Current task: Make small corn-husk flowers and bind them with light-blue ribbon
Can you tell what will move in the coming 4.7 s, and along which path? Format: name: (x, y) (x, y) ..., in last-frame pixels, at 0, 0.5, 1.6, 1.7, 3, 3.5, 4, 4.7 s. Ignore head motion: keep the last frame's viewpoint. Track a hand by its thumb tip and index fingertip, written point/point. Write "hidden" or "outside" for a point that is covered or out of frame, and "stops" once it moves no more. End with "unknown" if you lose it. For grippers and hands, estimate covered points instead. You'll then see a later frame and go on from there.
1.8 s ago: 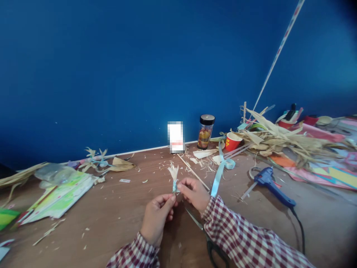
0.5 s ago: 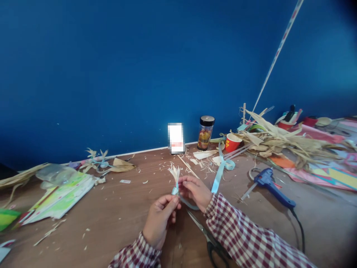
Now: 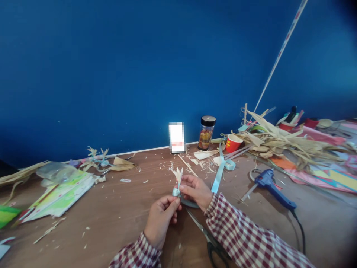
corn-husk flower on wire stem: (178, 182) (180, 184) (183, 187) (183, 187) (185, 177) (189, 162) (185, 174) (179, 192)
light-blue ribbon: (216, 183) (216, 184) (211, 189) (212, 189) (235, 208) stops
left hand: (180, 199)/(179, 203) (176, 197)/(174, 197) (185, 208)/(184, 210) (184, 207)/(184, 209) (171, 194)/(174, 190) (147, 181)/(162, 180) (135, 193)/(169, 189) (148, 196)/(148, 193)
right hand: (179, 187)/(179, 181) (179, 187)/(178, 179) (178, 191)/(178, 186) (179, 190)/(178, 186) (184, 178)/(182, 177) (188, 163)/(186, 161) (172, 196)/(168, 192) (194, 198)/(198, 199)

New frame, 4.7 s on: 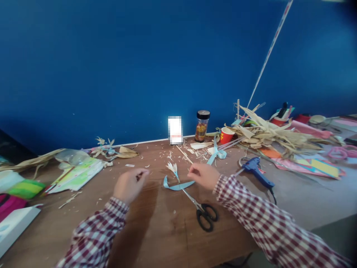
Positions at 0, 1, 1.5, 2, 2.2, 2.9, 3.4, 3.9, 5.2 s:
corn-husk flower on wire stem: (175, 171) (182, 159) (199, 150) (178, 158) (177, 159) (171, 162) (154, 162) (162, 162) (167, 164)
light-blue ribbon: (210, 162) (212, 162) (203, 176) (213, 165) (209, 167) (204, 166) (201, 168) (205, 163) (213, 165)
left hand: (149, 173)/(149, 173) (174, 181)/(170, 172) (173, 179)/(173, 176) (180, 173)/(182, 171) (178, 174)/(178, 172) (171, 173)/(171, 174) (153, 170)/(154, 170) (161, 173)/(162, 172) (169, 177)/(169, 177)
right hand: (187, 175)/(191, 177) (185, 167)/(187, 171) (197, 159)/(200, 162) (184, 172)/(186, 178) (179, 175)/(181, 182) (175, 178)/(177, 183) (170, 183)/(165, 180) (178, 171)/(178, 175) (180, 170)/(178, 170)

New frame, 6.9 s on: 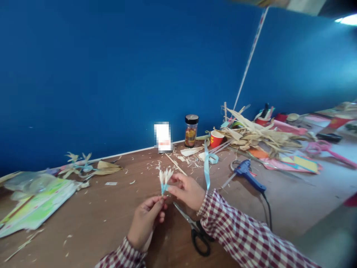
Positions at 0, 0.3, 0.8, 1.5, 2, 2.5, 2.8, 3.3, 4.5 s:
corn-husk flower on wire stem: (164, 184) (162, 182) (160, 182) (159, 184) (151, 182) (154, 181) (154, 180) (147, 177) (149, 177)
blue hot glue gun: (246, 172) (246, 172) (251, 168) (269, 156) (210, 175) (255, 147) (347, 109) (181, 181) (175, 183)
left hand: (166, 199)/(167, 199) (164, 199)/(164, 195) (161, 197)/(162, 195) (160, 200)/(161, 195) (156, 196)/(158, 192) (155, 197)/(156, 194) (155, 195)/(156, 193) (149, 191)/(149, 192) (150, 191)/(149, 195)
right hand: (170, 188)/(170, 181) (223, 187)/(220, 181) (259, 175)/(256, 165) (284, 171)/(276, 161) (208, 185)/(207, 183) (251, 162)/(246, 162) (330, 130)/(321, 146) (184, 194)/(184, 200) (181, 186)/(176, 197)

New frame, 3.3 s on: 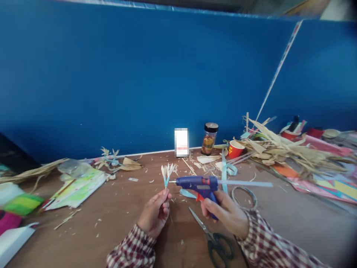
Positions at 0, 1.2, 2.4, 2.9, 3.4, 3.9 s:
corn-husk flower on wire stem: (167, 178) (168, 179) (168, 179) (159, 183) (164, 181) (165, 181)
blue hot glue gun: (202, 187) (194, 188) stops
right hand: (205, 200)/(203, 206) (200, 192)/(194, 202) (201, 190)/(196, 201) (203, 189)/(197, 200) (201, 193)/(196, 204) (201, 192)/(197, 204)

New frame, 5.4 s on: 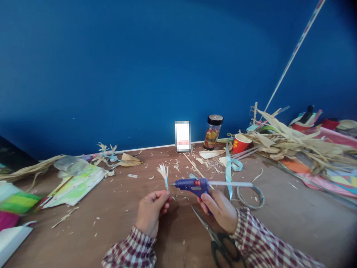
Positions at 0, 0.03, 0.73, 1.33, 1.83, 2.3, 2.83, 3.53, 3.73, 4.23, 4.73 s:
corn-husk flower on wire stem: (165, 178) (165, 178) (166, 177) (169, 176) (169, 176) (166, 175) (168, 175) (172, 176) (164, 172) (170, 175) (178, 181)
light-blue ribbon: (229, 189) (229, 189) (229, 189) (229, 189) (229, 189) (229, 189) (229, 189) (229, 189) (215, 203) (229, 180) (230, 187)
blue hot glue gun: (196, 187) (196, 187) (196, 186) (195, 187) (195, 188) (235, 181) (255, 192) (258, 194) stops
left hand: (171, 191)/(169, 194) (171, 191)/(169, 194) (171, 191)/(170, 193) (172, 193)/(170, 192) (171, 193)/(171, 193) (168, 192)/(169, 190) (169, 193)/(169, 190) (173, 195)/(173, 193) (167, 192)/(167, 190) (172, 195)/(171, 193) (179, 201)/(179, 192)
right hand: (202, 194)/(201, 205) (203, 193)/(200, 204) (203, 192)/(199, 203) (203, 193)/(199, 204) (202, 193)/(199, 205) (241, 190)/(236, 185) (266, 204)/(267, 197) (218, 185)/(215, 187) (200, 174)/(200, 174) (195, 177)/(193, 178) (188, 186)/(189, 186)

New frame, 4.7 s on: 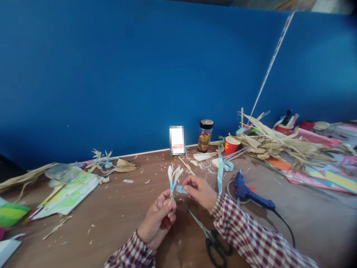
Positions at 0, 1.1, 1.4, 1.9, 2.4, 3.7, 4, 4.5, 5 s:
right hand: (183, 187)/(184, 187) (182, 192)/(186, 189) (186, 190)/(190, 186) (182, 192)/(189, 188) stops

